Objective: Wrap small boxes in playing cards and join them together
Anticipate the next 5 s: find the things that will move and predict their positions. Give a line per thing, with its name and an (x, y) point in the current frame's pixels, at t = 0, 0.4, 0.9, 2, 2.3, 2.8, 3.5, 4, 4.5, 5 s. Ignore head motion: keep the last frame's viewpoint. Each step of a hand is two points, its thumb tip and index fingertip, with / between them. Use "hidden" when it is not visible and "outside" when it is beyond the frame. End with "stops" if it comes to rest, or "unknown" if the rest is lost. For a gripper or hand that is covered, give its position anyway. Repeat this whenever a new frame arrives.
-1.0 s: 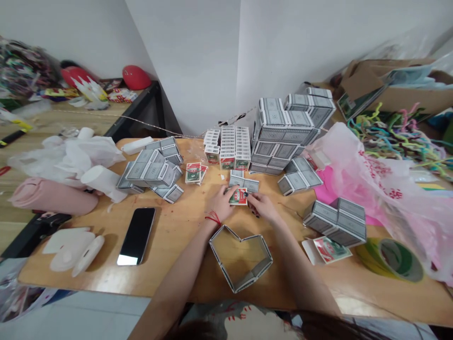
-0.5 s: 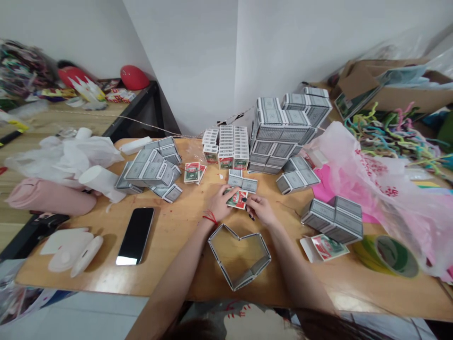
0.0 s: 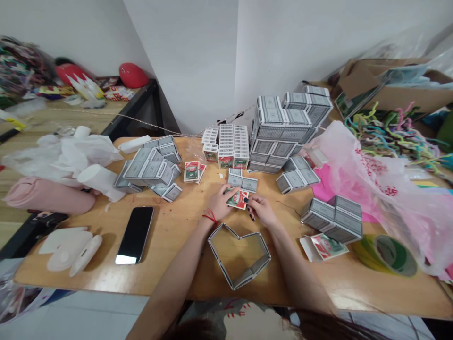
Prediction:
right hand: (247, 201)/(248, 207) (245, 205)/(246, 210) (242, 204)/(244, 210) (246, 200)/(245, 205) (246, 201)/(244, 204) (245, 201)/(245, 205) (246, 206)/(241, 202) (247, 208)/(247, 188) (246, 210)/(248, 190) (244, 212)/(248, 190)

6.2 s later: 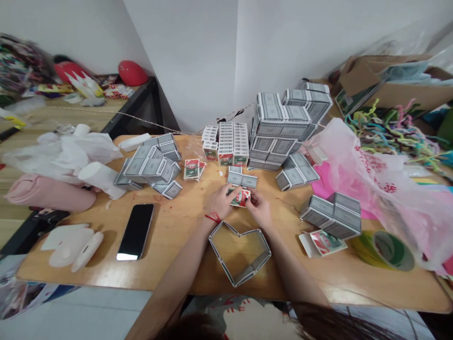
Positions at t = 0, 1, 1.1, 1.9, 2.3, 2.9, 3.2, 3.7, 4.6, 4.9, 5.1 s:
left hand: (234, 200)/(239, 189) (233, 200)/(236, 186) (235, 201)/(236, 187) (238, 205)/(238, 196) (242, 209)/(239, 202) (234, 201)/(239, 186) (233, 201)/(241, 188) stops
right hand: (246, 201)/(246, 188) (252, 196)/(248, 194) (252, 196)/(249, 195) (240, 196)/(240, 191) (240, 196)/(237, 192) (242, 197)/(243, 189) (243, 195)/(244, 190) (243, 196)/(243, 189) (249, 194)/(250, 194) (246, 196)/(242, 192) (241, 198)/(240, 192)

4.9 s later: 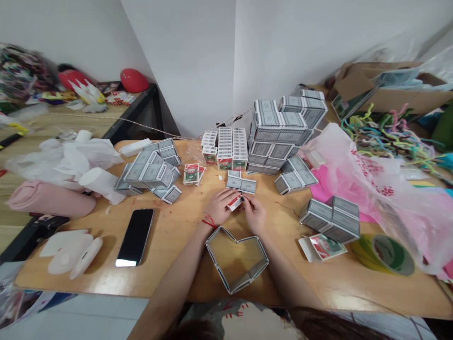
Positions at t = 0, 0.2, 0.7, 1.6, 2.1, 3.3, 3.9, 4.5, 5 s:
red and green playing card box: (235, 203) (234, 202) (235, 200) (234, 201) (232, 198) (222, 185) stops
left hand: (233, 204)/(241, 195) (233, 204)/(240, 193) (233, 204)/(239, 192) (234, 204)/(238, 191) (232, 201)/(235, 187) (219, 183)/(219, 171) (218, 188)/(222, 173) (209, 187)/(214, 176) (210, 188)/(215, 176)
right hand: (245, 200)/(242, 196) (241, 203)/(239, 196) (236, 206)/(239, 195) (231, 211)/(238, 193) (229, 208)/(234, 193) (232, 195)/(230, 187) (231, 195)/(226, 195) stops

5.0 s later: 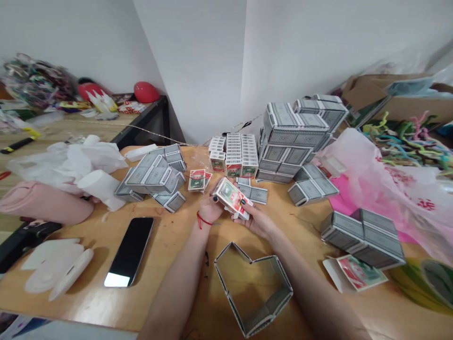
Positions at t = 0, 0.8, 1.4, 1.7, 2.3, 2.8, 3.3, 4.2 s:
red and green playing card box: (229, 195) (206, 183) (214, 185) (227, 189) (234, 194) (225, 187) (205, 172) (217, 178)
deck of playing cards: (243, 211) (250, 194) (234, 202) (234, 202) (234, 202) (234, 202) (234, 202) (242, 205)
black and white joker card: hidden hidden hidden hidden hidden (247, 200) (248, 191) (257, 186)
card with red and yellow print: hidden (250, 193) (235, 201) (235, 201) (235, 201) (235, 201) (235, 201) (241, 204)
left hand: (218, 195)/(223, 182) (193, 180)/(205, 172) (201, 181)/(211, 174) (216, 187)/(221, 176) (223, 193)/(228, 177) (212, 184)/(215, 175) (205, 184)/(195, 180) (247, 216)/(248, 196)
right hand: (242, 204)/(237, 203) (256, 196)/(251, 196) (253, 198)/(256, 192) (243, 202)/(241, 209) (243, 203)/(244, 207) (255, 203)/(257, 203) (259, 196)/(260, 201) (268, 193)/(267, 199)

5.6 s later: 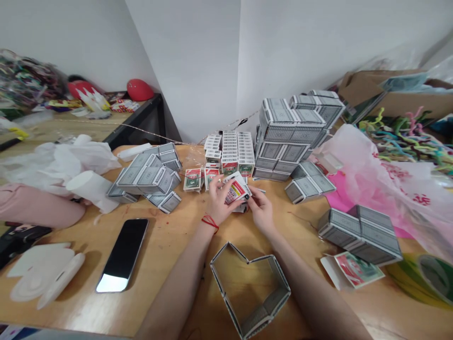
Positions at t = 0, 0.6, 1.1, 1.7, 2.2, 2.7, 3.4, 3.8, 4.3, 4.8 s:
black and white joker card: (246, 187) (250, 192) (253, 192) (252, 191) (232, 191) stops
left hand: (242, 201)/(234, 181) (237, 197)/(231, 179) (232, 193)/(231, 185) (231, 192)/(232, 193) (230, 191)/(231, 192) (233, 192)/(232, 194) (232, 192)/(232, 194) (231, 193)/(232, 194) (231, 193)/(231, 197) (231, 193)/(230, 198)
right hand: (247, 198)/(245, 189) (250, 194)/(246, 196) (247, 195)/(246, 193) (247, 195)/(245, 191) (247, 197)/(244, 191) (248, 194)/(243, 191) (248, 194)/(243, 192) (248, 194)/(243, 191) (248, 194)/(243, 191) (247, 195)/(245, 199)

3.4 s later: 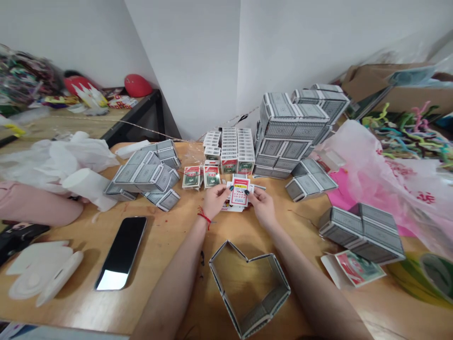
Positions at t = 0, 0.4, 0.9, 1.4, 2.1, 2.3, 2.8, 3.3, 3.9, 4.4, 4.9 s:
black and white joker card: (229, 189) (230, 188) (230, 189) (230, 189) (253, 194) (254, 194) (254, 193) (258, 193) stops
card with red and yellow print: (239, 192) (239, 192) (240, 192) (240, 192) (243, 194) (243, 194) (243, 195) (245, 195) (250, 193) stops
left hand: (231, 190)/(232, 192) (231, 191)/(232, 192) (231, 191)/(230, 195) (231, 191)/(230, 196) (233, 193)/(232, 197) (233, 193)/(233, 198) (233, 194)/(232, 199) (234, 191)/(236, 184) (242, 190)/(245, 194) (245, 193)/(246, 192) (245, 191)/(244, 190)

